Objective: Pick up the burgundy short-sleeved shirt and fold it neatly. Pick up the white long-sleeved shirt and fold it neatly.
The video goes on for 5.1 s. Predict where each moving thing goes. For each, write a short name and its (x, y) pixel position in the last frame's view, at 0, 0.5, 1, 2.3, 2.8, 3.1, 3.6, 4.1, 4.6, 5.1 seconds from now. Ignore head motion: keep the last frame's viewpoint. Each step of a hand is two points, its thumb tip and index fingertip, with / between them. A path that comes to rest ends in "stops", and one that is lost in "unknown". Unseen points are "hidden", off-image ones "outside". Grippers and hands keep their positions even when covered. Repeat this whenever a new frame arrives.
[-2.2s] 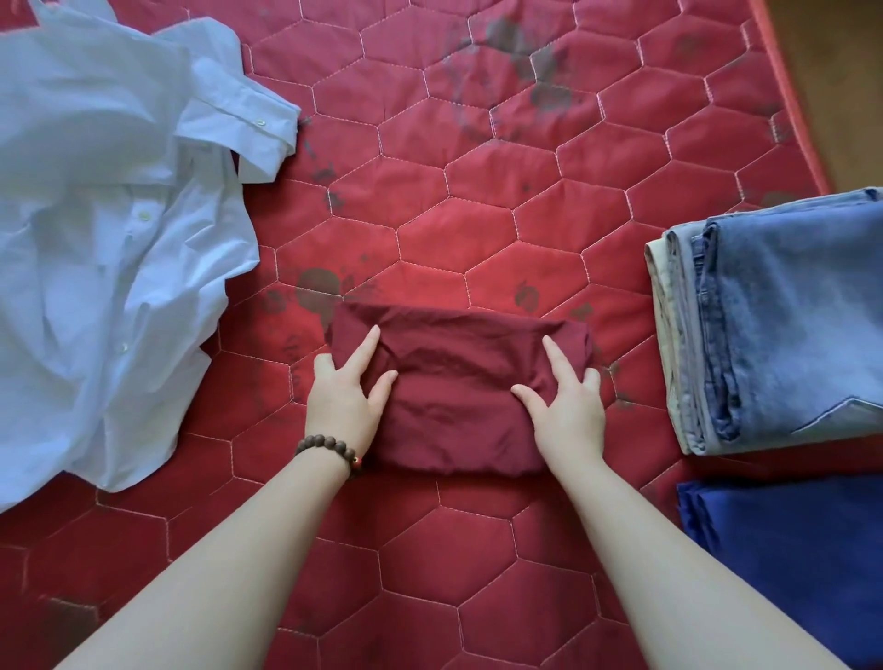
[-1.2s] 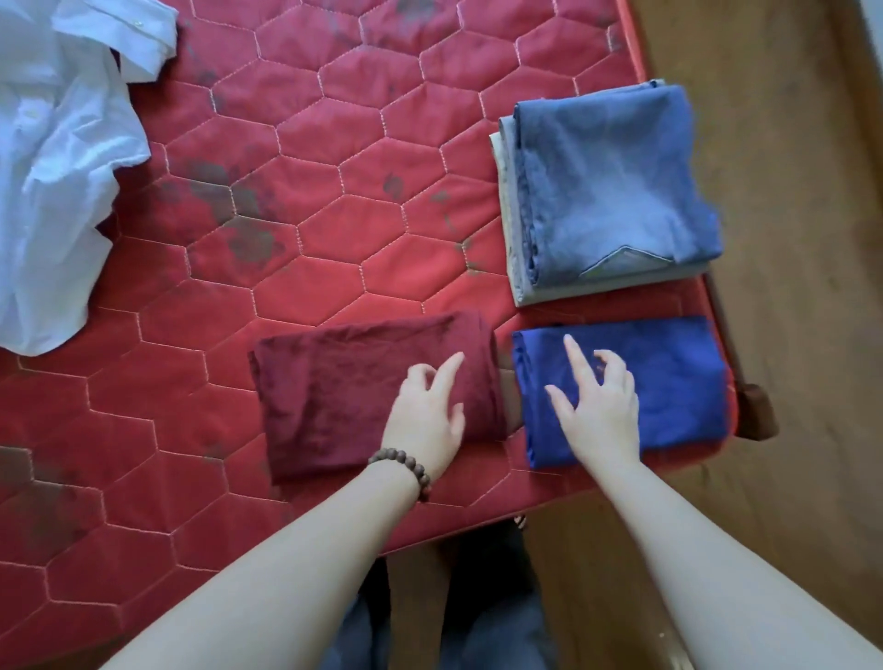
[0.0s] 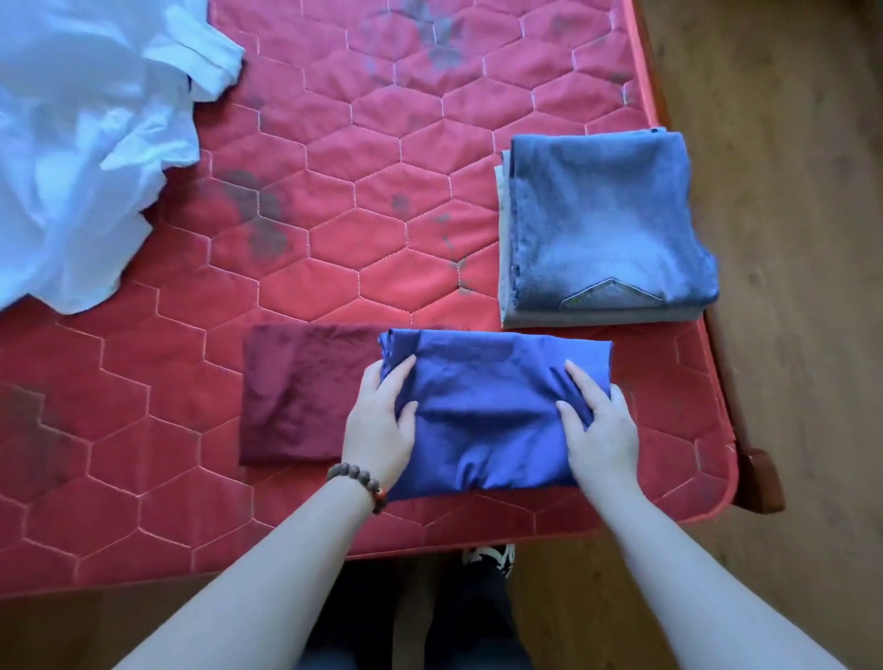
folded burgundy shirt: (315, 394) (315, 394) (254, 353) (499, 419) (499, 419) (499, 419) (499, 419) hidden hidden hidden
folded royal blue garment: (494, 410) (367, 394) (371, 396) (616, 407) (616, 407) (616, 407) (616, 407) hidden hidden hidden
white long-sleeved shirt: (86, 138) (86, 138) (86, 138) (86, 138) (86, 138) (86, 138) (86, 138) (82, 149) (91, 210) (64, 261)
left hand: (409, 403)/(412, 356) (280, 390)/(280, 349) (291, 394)/(289, 350) (496, 408)/(469, 354) outside outside outside (48, 272)/(30, 223) (31, 354)/(48, 311) (12, 347)/(7, 298)
right hand: (561, 402)/(565, 363) (420, 392)/(428, 352) (432, 386)/(436, 341) (677, 414)/(690, 366) (406, 303)/(435, 205) outside outside (134, 218)/(99, 175) (150, 304)/(132, 282) (124, 316)/(115, 280)

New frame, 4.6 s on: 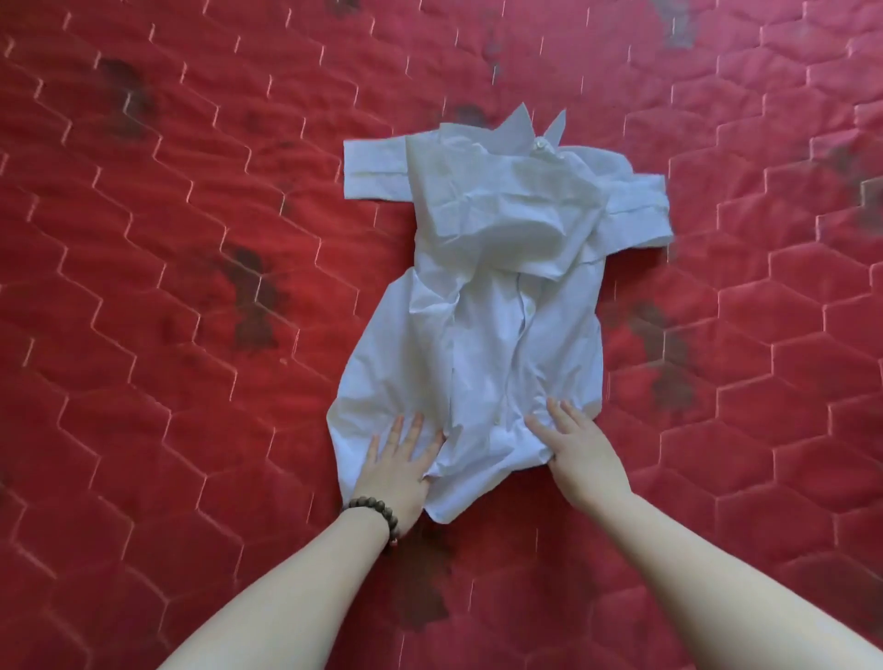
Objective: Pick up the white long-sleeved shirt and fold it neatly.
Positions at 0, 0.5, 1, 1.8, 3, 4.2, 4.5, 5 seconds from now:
white long-sleeved shirt: (490, 318) (490, 384) (512, 372) (509, 406) hidden hidden hidden hidden
left hand: (424, 469)/(442, 422) (484, 500)/(457, 427) (521, 278)/(505, 206) (466, 308)/(451, 267) unknown
right hand: (556, 445)/(526, 409) (570, 474)/(546, 421) (543, 269)/(565, 224) (526, 278)/(542, 263) unknown

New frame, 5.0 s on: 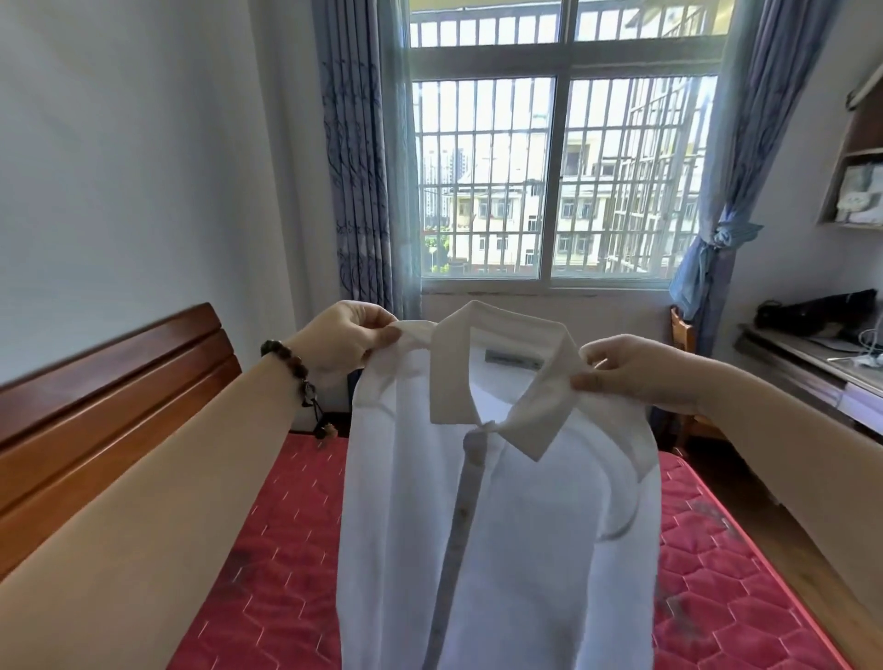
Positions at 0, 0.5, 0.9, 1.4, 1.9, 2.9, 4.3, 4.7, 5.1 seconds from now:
white long-sleeved shirt: (494, 511) (485, 481) (493, 484) (490, 468) (451, 477) (487, 495) (530, 497) (508, 518) (492, 568)
left hand: (399, 332)/(402, 340) (437, 328)/(419, 351) (461, 347)/(448, 368) (501, 301)/(495, 345) (489, 347)/(496, 343) (473, 393)/(465, 407) (490, 493)/(474, 501) (464, 513)/(463, 524) (391, 492)/(385, 501)
right hand: (566, 382)/(573, 389) (593, 290)/(575, 332) (553, 327)/(583, 345) (508, 309)/(513, 336) (514, 302)/(520, 280) (539, 321)/(517, 314) (563, 289)/(557, 283) (589, 313)/(587, 306) (644, 359)/(651, 369)

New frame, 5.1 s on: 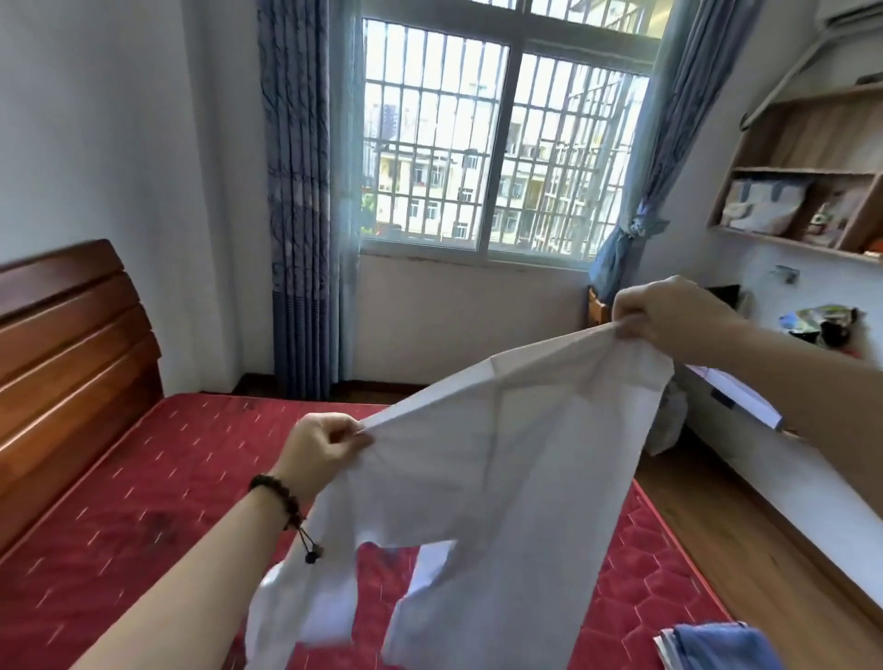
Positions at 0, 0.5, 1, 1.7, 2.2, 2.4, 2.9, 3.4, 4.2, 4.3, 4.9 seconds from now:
white long-sleeved shirt: (504, 490) (480, 544) outside outside outside outside outside outside stops
left hand: (374, 438)/(368, 447) (281, 524)/(291, 540) outside outside outside (320, 666)/(305, 668) (400, 628)/(382, 644) (435, 628)/(430, 601) outside outside outside
right hand: (616, 320)/(621, 328) (611, 374)/(602, 390) outside (565, 645)/(563, 645) (483, 593)/(477, 593) (464, 591)/(467, 565) (471, 610)/(477, 614) (439, 610)/(441, 589) outside outside outside

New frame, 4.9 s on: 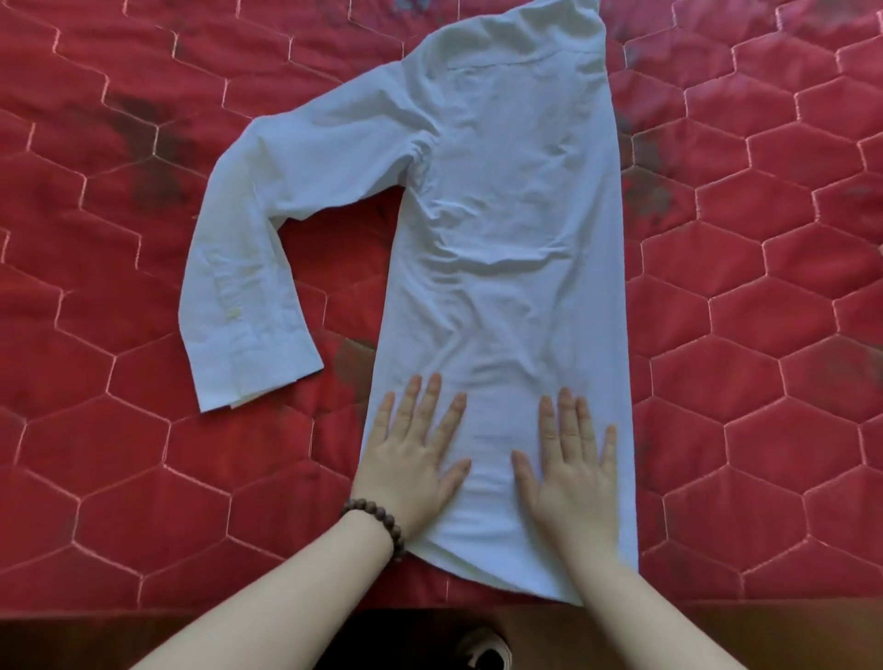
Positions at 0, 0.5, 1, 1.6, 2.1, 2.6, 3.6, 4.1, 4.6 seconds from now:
white long-sleeved shirt: (504, 290) (504, 290) (550, 263) (458, 158) (471, 160) (471, 160) (471, 160) (471, 160) (424, 128)
left hand: (464, 456)/(453, 396) (357, 473)/(317, 408) (241, 331)/(266, 312) outside (131, 197)/(100, 160) (221, 174)/(206, 136) (134, 232)/(85, 195) (88, 293)/(66, 238) (4, 136)/(56, 134)
right hand: (520, 450)/(551, 400) (509, 479)/(539, 413) (321, 268)/(311, 208) (196, 229)/(201, 186) (239, 171)/(250, 133) (390, 100)/(398, 67) (153, 206)/(170, 162) (117, 216)/(137, 170) (67, 198)/(73, 132)

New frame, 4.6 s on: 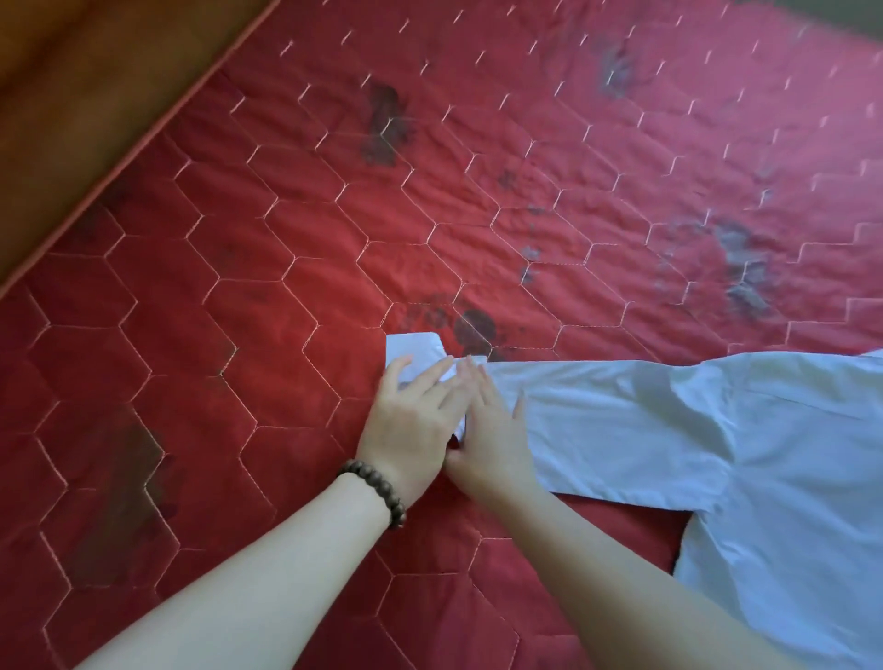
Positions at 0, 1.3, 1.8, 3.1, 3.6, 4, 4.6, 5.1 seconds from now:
white long-sleeved shirt: (773, 483) (760, 574) (796, 576) (809, 541) (790, 555) stops
left hand: (446, 398)/(466, 387) (708, 514)/(742, 472) (721, 515)/(757, 473) (736, 518)/(731, 479) (746, 453)/(737, 413) (783, 475)/(757, 415) outside outside
right hand: (435, 426)/(456, 361) outside outside (731, 370)/(729, 363) (752, 465)/(749, 429) (868, 550)/(874, 509) outside outside

